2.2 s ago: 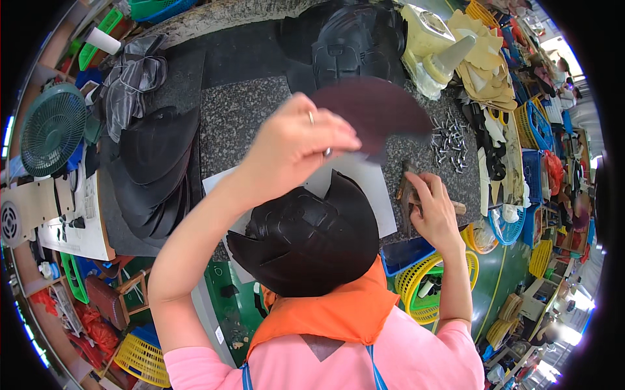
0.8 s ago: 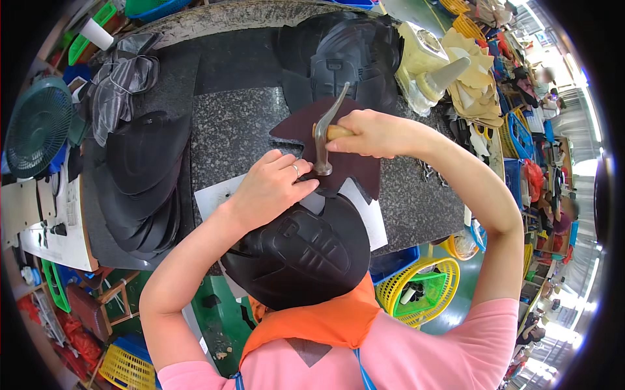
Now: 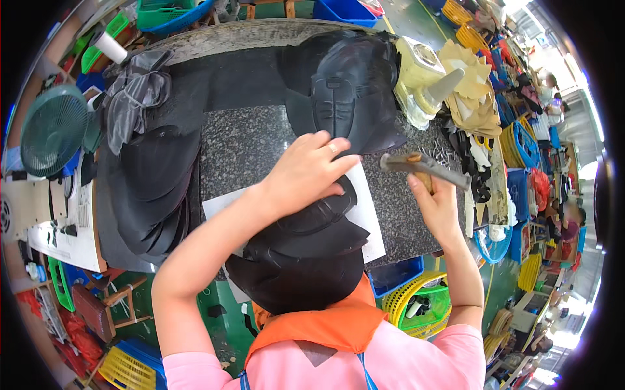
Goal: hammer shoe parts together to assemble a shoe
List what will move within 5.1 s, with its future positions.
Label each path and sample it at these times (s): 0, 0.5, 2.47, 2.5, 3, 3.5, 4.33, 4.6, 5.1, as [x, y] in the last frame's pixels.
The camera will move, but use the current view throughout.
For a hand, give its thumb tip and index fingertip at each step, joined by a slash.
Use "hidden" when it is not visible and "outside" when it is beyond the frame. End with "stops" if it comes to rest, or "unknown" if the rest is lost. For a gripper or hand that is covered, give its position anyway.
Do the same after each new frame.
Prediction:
wooden-handled hammer: [418, 166] [372, 184] [401, 214] stops
dark leather shoe upper: [311, 213] [319, 216] [127, 212] [128, 213] [136, 214] stops
dark leather shoe upper: [298, 275] [298, 275] [298, 275] [298, 275] [298, 275] [298, 275] [298, 275] [304, 255] [299, 261]
small metal shoe ornament: hidden hidden hidden hidden hidden [349, 224] [327, 291] [320, 272] [306, 259]
left hand: [334, 185]/[346, 170] [307, 215]/[324, 202] [146, 247]/[131, 222] [148, 247]/[131, 222] [355, 249]/[347, 244] [346, 243]/[331, 245] [314, 292]/[318, 279] [294, 256]/[276, 223] [281, 232]/[281, 228]
right hand: [410, 181]/[409, 168] [364, 197]/[375, 186] [432, 172]/[431, 166] [434, 172]/[434, 166] [366, 222]/[361, 222] [357, 221]/[354, 220] [322, 297]/[330, 288] [320, 280]/[324, 273] [308, 265]/[308, 255]

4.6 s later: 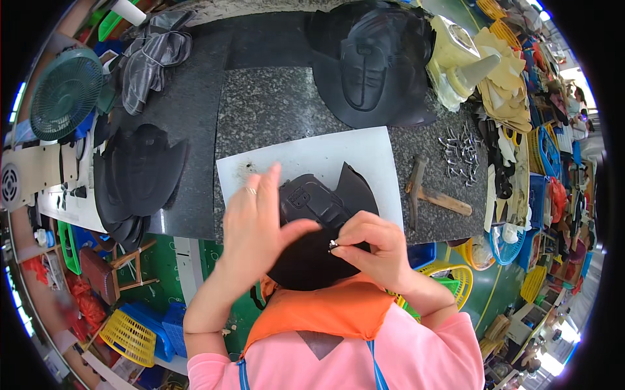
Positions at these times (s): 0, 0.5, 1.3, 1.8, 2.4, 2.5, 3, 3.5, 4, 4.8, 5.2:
small metal punch: hidden [264, 205] [272, 221] [270, 216] [267, 198] [270, 195] [263, 175] [254, 161] [275, 195] [312, 249] [305, 280]
dark leather shoe upper: [317, 224] [311, 230] [315, 235] [317, 232] [321, 231] [323, 232] [322, 212] [317, 200] [320, 125] stops
small metal shoe ornament: [333, 245] [320, 228] [333, 229] [328, 223] [318, 210] [321, 208] [307, 186] [292, 172] hidden hidden hidden
small metal shoe ornament: hidden hidden hidden hidden hidden hidden hidden hidden [428, 161] [340, 221] [337, 256]
left hand: [307, 225]/[291, 188] [296, 196]/[296, 192] [310, 220]/[310, 225] [300, 206]/[302, 216] [294, 194]/[300, 195] [300, 194]/[303, 191] [294, 182]/[294, 173] [281, 163]/[280, 153] [319, 186]/[330, 165] [336, 232]/[330, 231] [327, 259]/[343, 234]
right hand: [332, 253]/[338, 245] [321, 235]/[323, 224] [323, 231]/[338, 226] [321, 223]/[335, 219] [320, 214]/[339, 160] [326, 209]/[335, 154] [456, 166]/[468, 151] [452, 154]/[453, 149] [430, 164]/[429, 161] [345, 219]/[342, 219] [342, 253]/[341, 256]

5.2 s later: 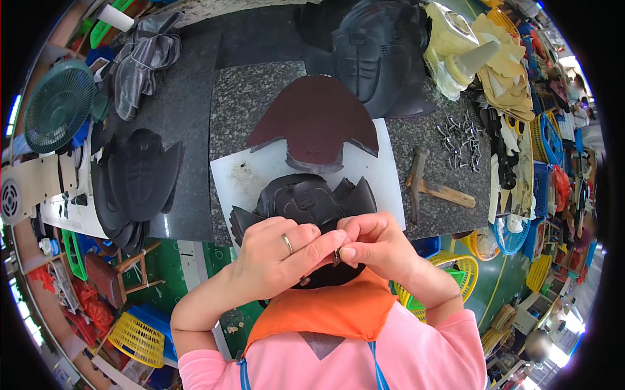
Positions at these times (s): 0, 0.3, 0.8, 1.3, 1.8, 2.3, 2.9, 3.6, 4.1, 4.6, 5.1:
small metal punch: [304, 280] [290, 271] [283, 286] [286, 301] [288, 265] [291, 228] [293, 237] [299, 223] [298, 205] [317, 223] [337, 242]
dark leather shoe upper: [305, 213] [305, 213] [305, 213] [305, 213] [313, 232] [320, 249] [327, 258] [338, 251] [339, 234] [330, 116] [322, 107]
small metal shoe ornament: [337, 255] [339, 230] [328, 258] [335, 267] [328, 235] [332, 252] [337, 258] [340, 239] [337, 216] hidden hidden
left hand: [326, 257]/[342, 233] [322, 252]/[326, 224] [320, 260]/[320, 254] [318, 277]/[325, 267] [299, 225]/[286, 196] [316, 236]/[324, 234] [320, 247]/[328, 243] [318, 229]/[330, 227] [324, 222]/[322, 204] [306, 163]/[320, 145] [346, 212]/[359, 202]
right hand: [342, 252]/[341, 255] [340, 241]/[339, 242] [336, 259]/[324, 248] [337, 262]/[329, 258] [329, 243]/[330, 230] [328, 269]/[340, 256] [329, 261]/[350, 245] [338, 243]/[362, 217] [451, 155]/[464, 140] [448, 146]/[449, 141] [364, 190]/[352, 188]

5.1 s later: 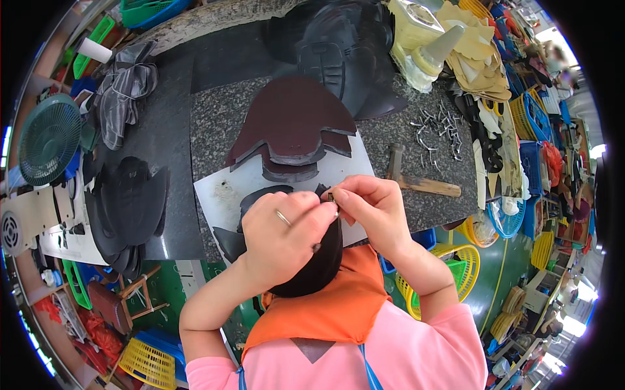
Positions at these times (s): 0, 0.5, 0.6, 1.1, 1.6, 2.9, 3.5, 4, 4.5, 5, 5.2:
wooden-handled hammer: [405, 182] [405, 182] [405, 182] [405, 182] [405, 182] [405, 182] [405, 182] [409, 195] [400, 189] [380, 192] [364, 150]
small metal punch: [315, 248] [299, 252] [306, 264] [300, 265] [299, 285] [243, 244] [250, 230] [365, 198] hidden hidden hidden
dark leather shoe upper: [293, 253] [293, 253] [293, 253] [293, 253] [293, 253] [300, 253] [308, 243] [412, 143] [367, 155] [365, 154] [368, 160]
small metal shoe ornament: [331, 198] [320, 221] [321, 223] [323, 238] [322, 254] [316, 242] [311, 230] hidden hidden hidden hidden
left hand: [322, 217]/[332, 206] [321, 230]/[319, 211] [322, 235]/[325, 212] [319, 242]/[324, 219] [307, 259]/[315, 241] [274, 232]/[288, 218] [270, 224]/[287, 222] [361, 183]/[384, 177] [334, 215]/[349, 196] [338, 213]/[348, 197] [339, 212]/[351, 195]
right hand: [338, 194]/[327, 194] [323, 222]/[322, 218] [326, 222]/[324, 221] [332, 232]/[329, 231] [325, 255]/[325, 253] [313, 252]/[318, 242] [343, 221]/[374, 190] [420, 195]/[416, 176] [403, 203]/[401, 192] [384, 201]/[394, 185] [377, 165]/[395, 168]

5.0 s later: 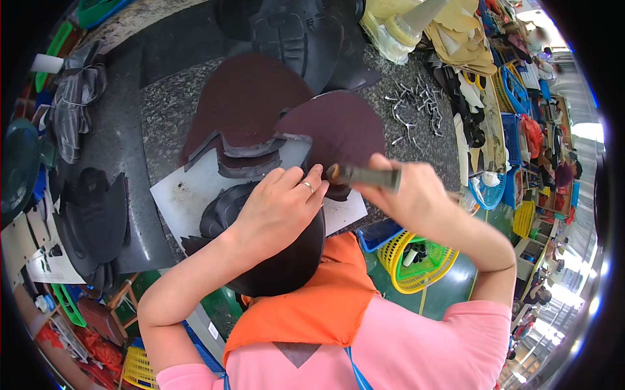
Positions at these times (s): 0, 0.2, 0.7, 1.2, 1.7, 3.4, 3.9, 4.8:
wooden-handled hammer: [356, 175] [335, 131] [366, 197] [372, 228] [365, 144] [381, 248] [372, 137] [417, 171]
dark leather shoe upper: [246, 169] [246, 169] [246, 169] [246, 169] [246, 169] [344, 135] [338, 132] [348, 134]
dark leather shoe upper: [244, 102] [244, 102] [248, 95] [339, 139] [332, 134] hidden hidden hidden
left hand: [310, 202]/[320, 184] [312, 201]/[323, 181] [229, 140]/[250, 120] [302, 188]/[321, 170] [310, 192]/[317, 179] [305, 178]/[319, 165] [306, 186]/[320, 172] [307, 179]/[327, 155]
right hand: [361, 186]/[371, 167] [351, 148]/[372, 149] [370, 205]/[382, 194] [374, 226]/[384, 216] [367, 170]/[364, 159] [370, 219]/[383, 207] [367, 166]/[360, 153] [402, 179]/[410, 166]

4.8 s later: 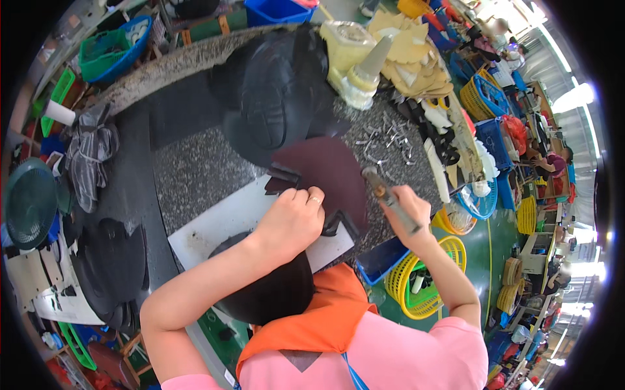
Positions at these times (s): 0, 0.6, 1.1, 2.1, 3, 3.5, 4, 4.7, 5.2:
wooden-handled hammer: [389, 200] [369, 202] stops
small metal punch: hidden [98, 192] [158, 233] [251, 276] hidden hidden hidden hidden hidden
dark leather shoe upper: [324, 180] [209, 171] hidden hidden hidden hidden hidden hidden hidden
dark leather shoe upper: hidden [174, 206] [123, 268] [119, 257] [143, 254] [141, 255] [139, 247] [139, 247] [139, 260]
small metal shoe ornament: hidden [128, 210] [121, 232] hidden [127, 227] [120, 230] [123, 225] [123, 225] [126, 234]
small metal shoe ornament: hidden hidden hidden [269, 247] [282, 263] [274, 263] [283, 280] [278, 292] [273, 299]
left hand: [298, 224]/[311, 201] [107, 203]/[115, 173] [137, 252]/[118, 233] [271, 261]/[268, 256] [130, 237]/[121, 230] [137, 232]/[120, 225] [283, 299]/[275, 291] [185, 256]/[155, 236] [142, 252]/[110, 236]
right hand: [381, 210]/[385, 197] [373, 203]/[376, 187] [389, 160]/[389, 148] [275, 244]/[263, 223] [285, 264]/[282, 260] [281, 264]/[270, 258] [281, 285]/[277, 279] [279, 296]/[279, 291] [275, 302]/[271, 296]

